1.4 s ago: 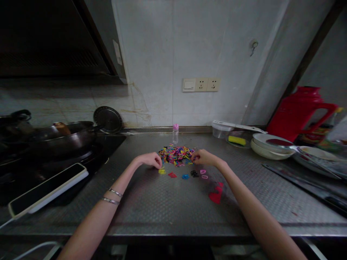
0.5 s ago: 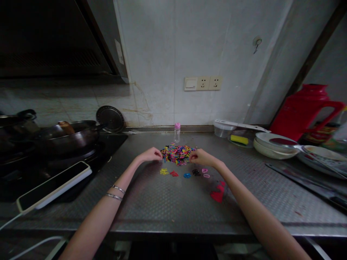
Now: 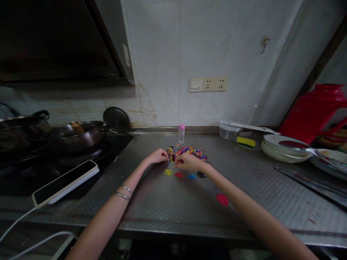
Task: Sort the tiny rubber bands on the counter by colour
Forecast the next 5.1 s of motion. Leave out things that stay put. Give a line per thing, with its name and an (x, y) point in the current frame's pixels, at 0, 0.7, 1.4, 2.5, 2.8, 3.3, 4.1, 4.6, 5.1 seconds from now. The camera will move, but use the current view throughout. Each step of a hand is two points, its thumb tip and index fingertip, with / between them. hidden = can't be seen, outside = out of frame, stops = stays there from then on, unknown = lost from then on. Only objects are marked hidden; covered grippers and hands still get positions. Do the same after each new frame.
blue rubber band: hidden hidden (167, 157) (191, 174) hidden hidden hidden hidden hidden
blue rubber band: hidden hidden hidden hidden hidden hidden hidden (194, 160) (190, 166)
left hand: (168, 159)/(169, 161) (169, 162)/(169, 163) (166, 158)/(167, 159) (190, 174)/(190, 175) (187, 167)/(186, 169) (181, 161)/(181, 163) (187, 161)/(188, 163) (192, 162)/(192, 163) (190, 166)/(191, 167)
right hand: (180, 166)/(177, 168) (192, 159)/(189, 160) (200, 160)/(196, 161) (206, 163)/(201, 162) (204, 163)/(203, 164) (201, 166)/(198, 168) (205, 158)/(202, 158) (204, 160)/(202, 161) (200, 163)/(198, 162)

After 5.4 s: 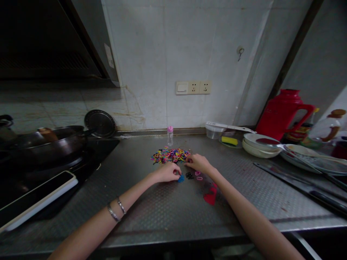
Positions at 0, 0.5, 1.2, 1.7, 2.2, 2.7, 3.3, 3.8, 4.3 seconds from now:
red rubber band: hidden hidden (172, 169) (172, 168) (167, 177) hidden hidden hidden hidden
blue rubber band: hidden (187, 160) (181, 170) hidden hidden hidden hidden hidden hidden
pink rubber band: hidden hidden hidden hidden hidden hidden (189, 162) (194, 164) (198, 170)
left hand: (179, 177)/(181, 176) (169, 161)/(170, 163) (171, 169)/(171, 169) (171, 167)/(172, 168) (167, 177)/(168, 178) (168, 173)/(169, 174) (169, 167)/(171, 167) (169, 165)/(170, 167) (171, 165)/(173, 165)
right hand: (185, 164)/(187, 163) (189, 161)/(188, 162) (183, 171)/(181, 171) (185, 166)/(182, 168) (180, 169)/(180, 169) (181, 167)/(179, 168) (191, 162)/(190, 164) (198, 164)/(195, 167) (202, 167)/(199, 169)

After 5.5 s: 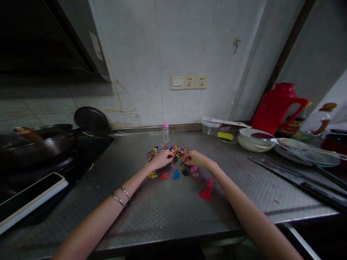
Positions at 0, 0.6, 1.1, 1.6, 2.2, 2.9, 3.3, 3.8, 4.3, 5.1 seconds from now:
black rubber band: hidden hidden hidden (176, 157) (185, 171) hidden hidden hidden hidden hidden
black rubber band: hidden hidden hidden hidden hidden (179, 158) (183, 162) (182, 164) (181, 167) (181, 167)
left hand: (172, 158)/(175, 160) (175, 161)/(174, 161) (172, 159)/(173, 161) (175, 157)/(177, 159) (184, 172)/(184, 172) (179, 158)/(179, 161) (182, 163)/(182, 162) (181, 162)/(182, 164) (181, 160)/(179, 163) (174, 168)/(175, 167)
right hand: (187, 163)/(184, 164) (191, 167)/(186, 169) (190, 162)/(186, 163) (190, 158)/(186, 156) (194, 162)/(193, 161) (195, 156)/(192, 157) (188, 159)/(185, 161) stops

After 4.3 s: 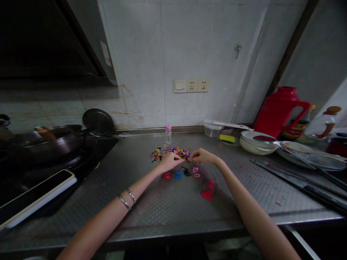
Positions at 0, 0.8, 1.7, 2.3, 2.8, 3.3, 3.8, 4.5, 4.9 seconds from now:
pink rubber band: hidden hidden (177, 160) (198, 173) hidden hidden hidden hidden hidden
left hand: (184, 160)/(182, 164) (176, 168)/(178, 167) (178, 160)/(178, 162) (199, 171)/(196, 171) (164, 151)/(164, 155) (161, 153)/(160, 158) (162, 153)/(161, 158) stops
right hand: (193, 160)/(190, 162) (191, 160)/(189, 162) (194, 155)/(190, 156) (192, 156)/(191, 154) (192, 156)/(191, 156) (193, 151)/(192, 152) (189, 152)/(188, 153) (186, 154)/(185, 155) (184, 158)/(182, 158)

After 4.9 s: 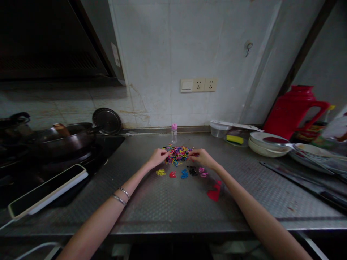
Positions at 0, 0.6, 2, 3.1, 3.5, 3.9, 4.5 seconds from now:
blue rubber band: (188, 157) (184, 165) hidden hidden hidden hidden hidden
left hand: (170, 153)/(169, 158) (176, 166)/(179, 166) (172, 159)/(172, 159) (184, 168)/(186, 167) (171, 153)/(172, 152) (160, 149)/(161, 149) (160, 152)/(160, 153)
right hand: (190, 158)/(188, 158) (187, 164)/(184, 164) (189, 162)/(186, 163) (190, 160)/(187, 161) (190, 160)/(187, 161) (190, 161)/(186, 162) (181, 162)/(179, 163)

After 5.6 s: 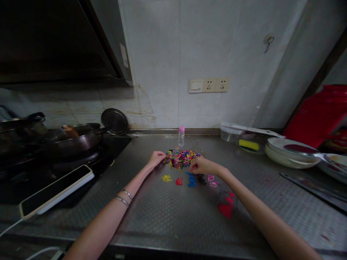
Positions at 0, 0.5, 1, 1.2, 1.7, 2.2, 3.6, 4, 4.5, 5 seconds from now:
pink rubber band: hidden hidden hidden (179, 162) (184, 161) (219, 178) hidden hidden hidden hidden
blue rubber band: hidden hidden hidden hidden hidden hidden hidden (193, 164) (191, 171) (190, 171)
left hand: (166, 156)/(167, 157) (167, 156)/(168, 157) (178, 165)/(178, 162) (178, 163)/(179, 162) (184, 161)/(184, 163) (219, 177)/(217, 178) (170, 154)/(170, 158) (172, 161)/(173, 161) (172, 168)/(172, 168) (170, 165)/(171, 166)
right hand: (194, 171)/(192, 175) (197, 161)/(194, 163) unknown

